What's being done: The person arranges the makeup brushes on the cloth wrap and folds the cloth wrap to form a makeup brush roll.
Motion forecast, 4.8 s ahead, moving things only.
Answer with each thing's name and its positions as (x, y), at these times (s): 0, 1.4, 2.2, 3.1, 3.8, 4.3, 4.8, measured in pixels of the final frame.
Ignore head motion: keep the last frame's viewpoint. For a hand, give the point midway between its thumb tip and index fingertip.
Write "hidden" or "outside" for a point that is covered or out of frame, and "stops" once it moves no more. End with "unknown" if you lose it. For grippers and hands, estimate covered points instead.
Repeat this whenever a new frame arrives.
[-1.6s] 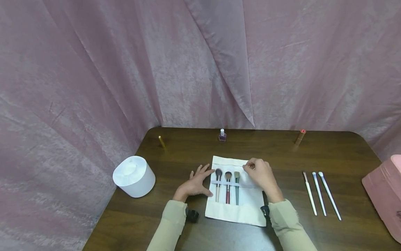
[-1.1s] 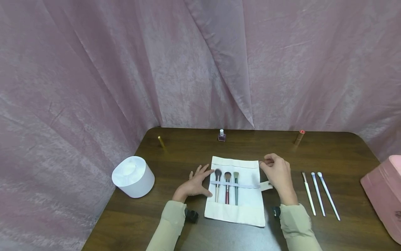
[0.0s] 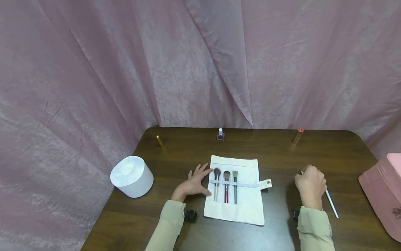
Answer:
thin white makeup brush: hidden (297, 178) (276, 157) (251, 160) (245, 166) (244, 170) (243, 174)
right hand: (299, 176) (291, 165) (275, 146) (251, 149) (245, 156) (243, 160) (242, 163)

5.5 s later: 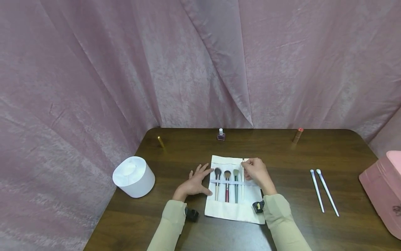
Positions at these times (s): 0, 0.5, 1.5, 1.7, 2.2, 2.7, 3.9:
thin white makeup brush: (242, 179) (243, 183) (244, 190) stops
right hand: (240, 165) (241, 170) (242, 177) (242, 178) (243, 173) (255, 157) (303, 166)

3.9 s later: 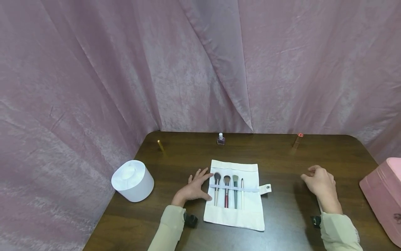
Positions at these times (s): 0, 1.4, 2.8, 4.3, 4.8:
short pale lavender makeup brush: hidden (306, 190) (274, 158) (249, 172) (249, 177)
right hand: (303, 171) (297, 177) (275, 151) (249, 162) (247, 165)

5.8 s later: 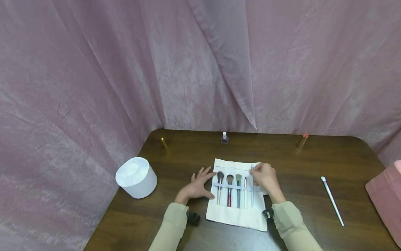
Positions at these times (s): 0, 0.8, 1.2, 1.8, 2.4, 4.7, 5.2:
short pale lavender makeup brush: (253, 186) (252, 192) stops
right hand: (250, 172) (250, 180) (249, 182) (249, 185) (253, 174) unknown

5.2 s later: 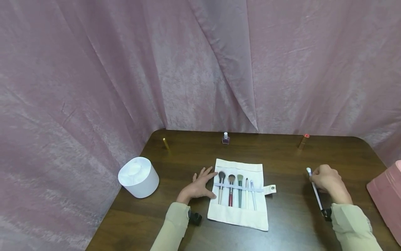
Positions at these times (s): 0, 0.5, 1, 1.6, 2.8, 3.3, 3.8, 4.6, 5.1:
long pale lavender makeup brush: hidden (301, 180) (288, 167) (270, 160) (259, 169) (259, 177) (259, 182) (259, 188) (259, 192)

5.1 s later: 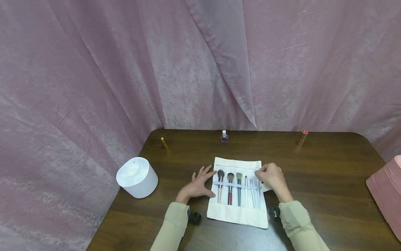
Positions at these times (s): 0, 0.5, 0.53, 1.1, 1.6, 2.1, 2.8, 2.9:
left hand: (214, 182) (214, 182) (214, 182) (214, 182) (214, 178) (220, 161) (230, 155) unknown
right hand: (255, 175) (256, 180) (256, 180) (256, 184) (254, 177) (241, 185) (223, 218) unknown

